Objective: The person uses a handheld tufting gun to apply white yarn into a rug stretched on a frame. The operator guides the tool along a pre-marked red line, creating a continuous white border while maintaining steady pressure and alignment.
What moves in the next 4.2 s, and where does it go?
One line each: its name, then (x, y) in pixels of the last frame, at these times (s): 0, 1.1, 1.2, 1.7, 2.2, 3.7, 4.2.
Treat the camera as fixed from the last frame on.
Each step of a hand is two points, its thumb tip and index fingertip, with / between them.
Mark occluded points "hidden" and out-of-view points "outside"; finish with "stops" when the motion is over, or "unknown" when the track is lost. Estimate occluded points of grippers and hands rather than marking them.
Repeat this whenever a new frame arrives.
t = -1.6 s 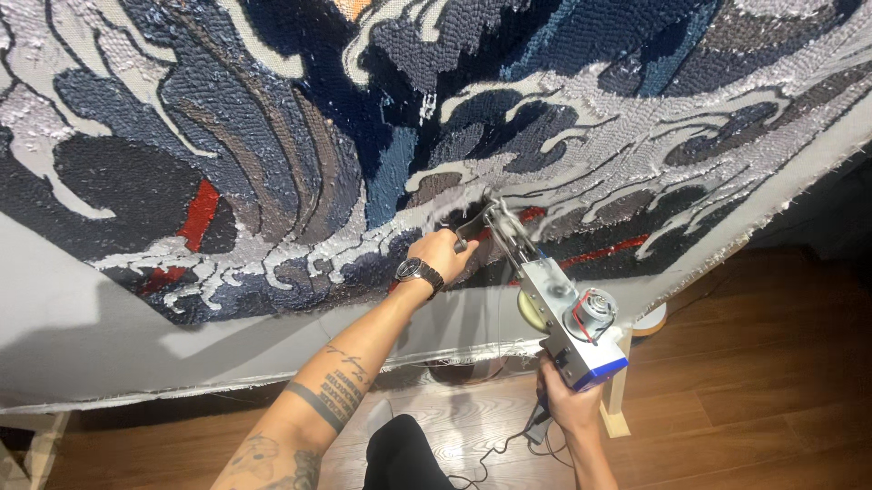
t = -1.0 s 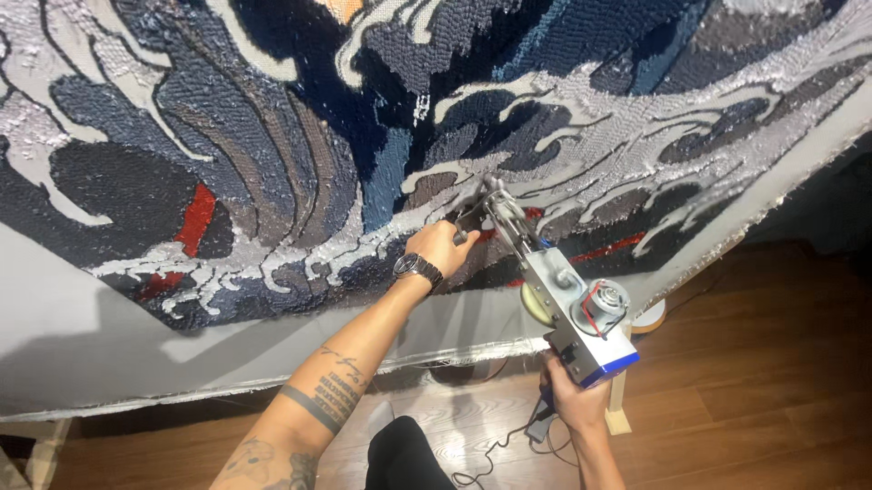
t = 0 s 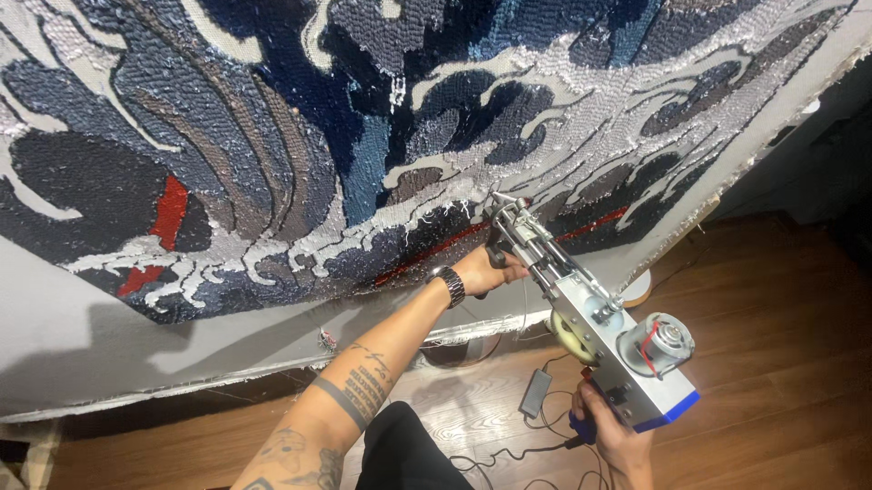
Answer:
silver and blue tufting gun: (597, 327) (571, 305) (565, 298) (540, 274) (543, 273) (602, 316) (582, 313)
left hand: (529, 272)/(527, 274) (494, 281)/(502, 276) (500, 274)/(501, 272) (461, 228)/(438, 250) (458, 223)/(434, 244) (531, 268)/(531, 267) (515, 279)/(506, 260)
right hand: (584, 388)/(584, 381) (566, 363)/(570, 359) (561, 356)/(564, 353) (529, 329)/(538, 325) (529, 328)/(530, 332) (587, 381)/(585, 374) (572, 379)/(574, 368)

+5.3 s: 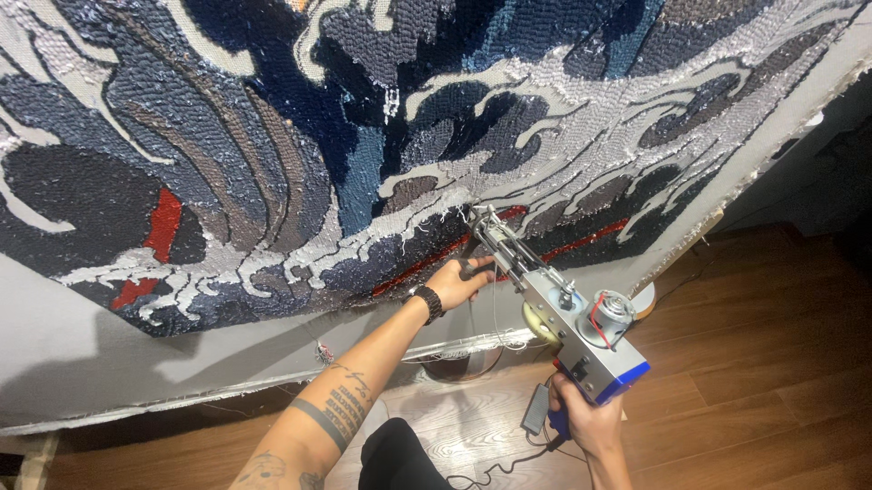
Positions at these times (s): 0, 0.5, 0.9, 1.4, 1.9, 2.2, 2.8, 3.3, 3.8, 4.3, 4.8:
silver and blue tufting gun: (565, 312) (544, 293) (547, 288) (551, 286) (578, 313) (601, 331) (586, 332) (572, 322) (556, 301) (539, 288) (542, 284)
left hand: (492, 274)/(497, 263) (461, 247)/(447, 264) (459, 242)/(442, 262) (461, 234)/(447, 256) (511, 267)/(517, 280) (524, 278)/(519, 291) (498, 279)/(498, 272) (484, 275)/(480, 278) (474, 260)/(464, 282) (460, 245)/(446, 264) (458, 235)/(452, 241)
right hand: (557, 375)/(562, 377) (532, 354)/(536, 355) (536, 353)/(542, 344) (538, 349)/(543, 342) (568, 378)/(570, 367) (591, 402)/(588, 389) (577, 399)/(580, 387) (567, 388)/(569, 380) (552, 366)/(552, 374) (534, 347)/(537, 351) (532, 345)/(534, 349)

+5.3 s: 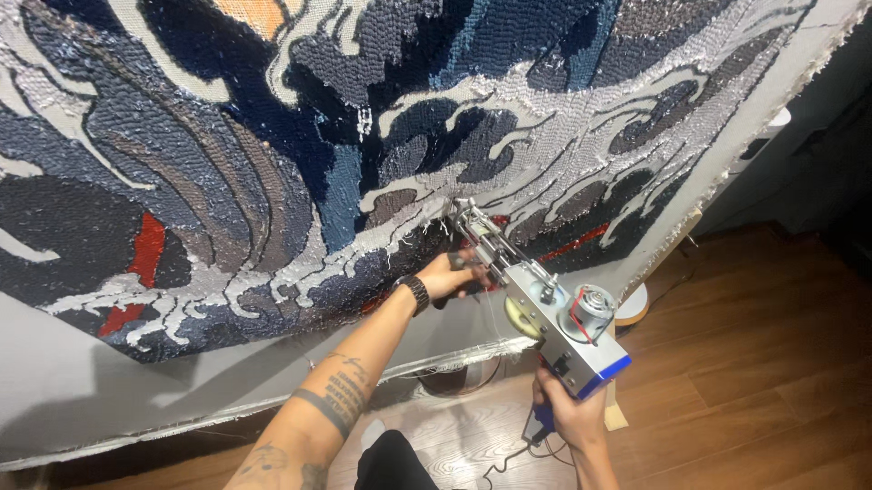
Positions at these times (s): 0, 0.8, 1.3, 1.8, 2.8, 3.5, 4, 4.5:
silver and blue tufting gun: (549, 304) (580, 333) (559, 330) (552, 323) (530, 290) (535, 289) (562, 318) (577, 329)
left hand: (477, 272)/(485, 270) (515, 294)/(511, 298) (487, 295)/(482, 277) (480, 290)/(477, 273) (452, 255)/(456, 252) (460, 252)/(464, 242) (501, 285)/(500, 294) (500, 292)/(500, 302)
right hand: (541, 369)/(543, 369) (574, 405)/(572, 392) (556, 396)/(554, 383) (550, 390)/(552, 381) (524, 349)/(527, 347) (529, 349)/(529, 350) (562, 389)/(563, 380) (573, 401)/(572, 388)

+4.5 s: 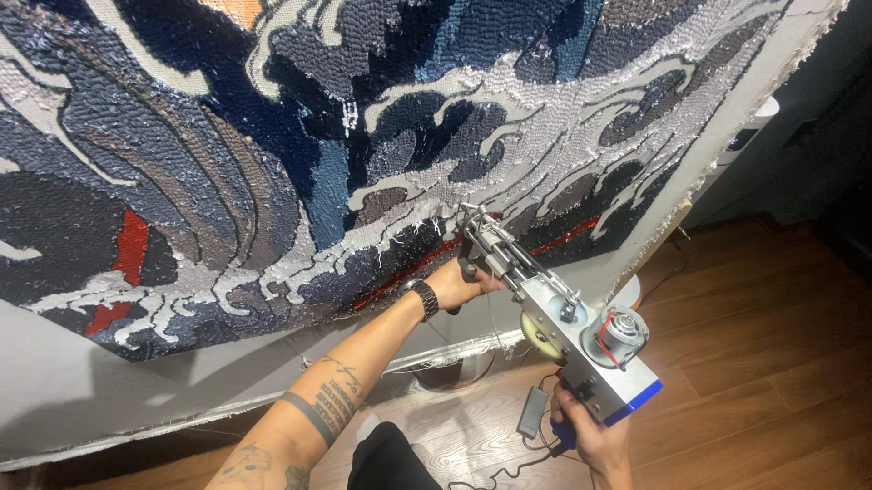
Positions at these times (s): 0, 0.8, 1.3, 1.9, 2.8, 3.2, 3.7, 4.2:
silver and blue tufting gun: (567, 321) (545, 313) (536, 299) (529, 293) (527, 298) (519, 286) (518, 282) (525, 286)
left hand: (491, 285)/(491, 295) (472, 281)/(468, 269) (461, 269)/(458, 264) (452, 257)/(424, 280) (447, 257)/(419, 280) (438, 247)/(412, 270) (434, 240)/(409, 263) (449, 248)/(441, 261)
right hand: (562, 392)/(561, 379) (544, 381)/(545, 372) (532, 364)/(534, 363) (525, 354)/(530, 356) (515, 356)/(517, 360) (507, 347)/(509, 348) (507, 342)/(509, 341) (512, 349)/(513, 344)

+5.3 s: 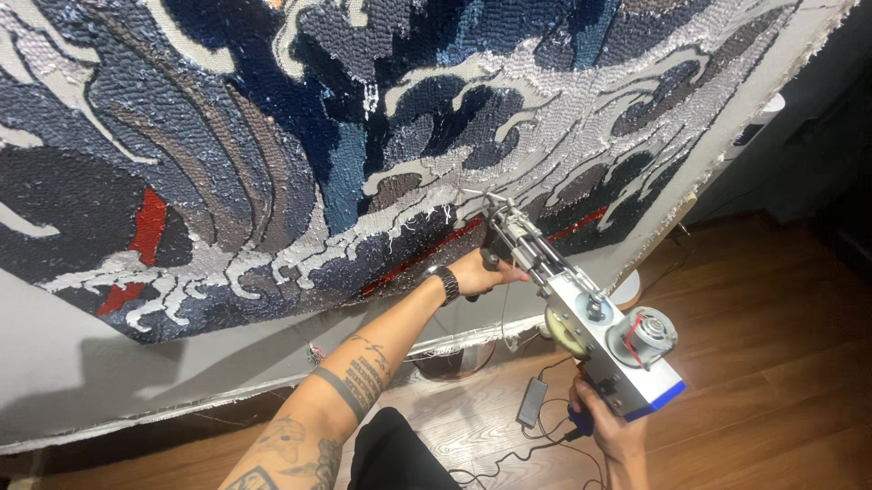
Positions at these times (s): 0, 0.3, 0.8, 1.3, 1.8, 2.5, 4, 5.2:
silver and blue tufting gun: (587, 317) (592, 320) (575, 313) (569, 313) (565, 311) (549, 289) (542, 275) (570, 312)
left hand: (522, 274)/(527, 276) (513, 286)/(506, 291) (497, 290)/(500, 303) (496, 292)/(492, 297) (493, 284)/(491, 278) (476, 256)/(479, 256) (471, 246)/(476, 232) (496, 288)/(488, 295)
right hand: (579, 381)/(580, 371) (584, 383)/(584, 376) (572, 380)/(573, 378) (566, 378)/(569, 368) (561, 376)/(566, 367) (545, 351)/(548, 347) (535, 343)/(535, 337) (567, 381)/(570, 372)

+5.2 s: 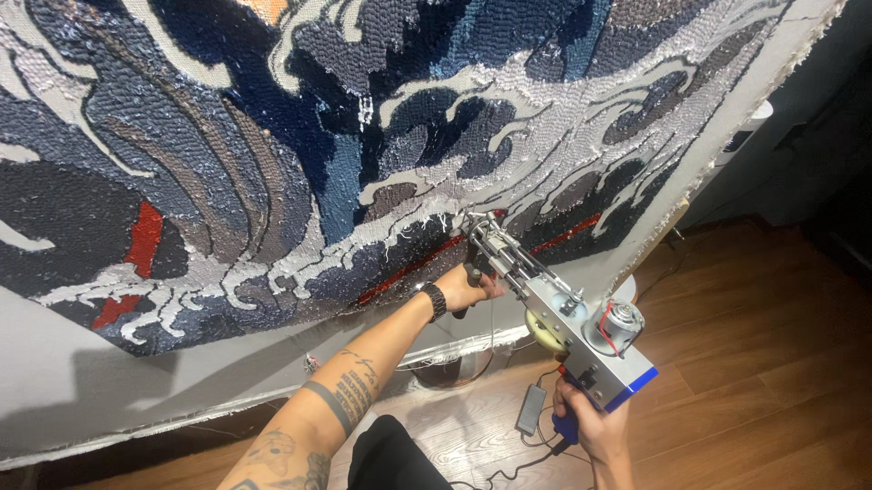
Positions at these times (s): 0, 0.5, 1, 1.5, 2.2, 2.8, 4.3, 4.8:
silver and blue tufting gun: (565, 316) (559, 314) (553, 303) (531, 281) (531, 277) (556, 300) (556, 303) (531, 276)
left hand: (492, 292)/(485, 300) (494, 288)/(495, 279) (490, 280)/(490, 275) (468, 246)/(469, 250) (464, 238)/(472, 232) (494, 268)/(490, 266) (492, 277)/(487, 264) (465, 251)/(470, 239)
right hand: (564, 384)/(566, 375) (560, 382)/(558, 369) (554, 371)/(554, 360) (527, 343)/(528, 341) (524, 337)/(526, 341) (553, 365)/(556, 361) (558, 373)/(557, 366) (528, 338)/(530, 343)

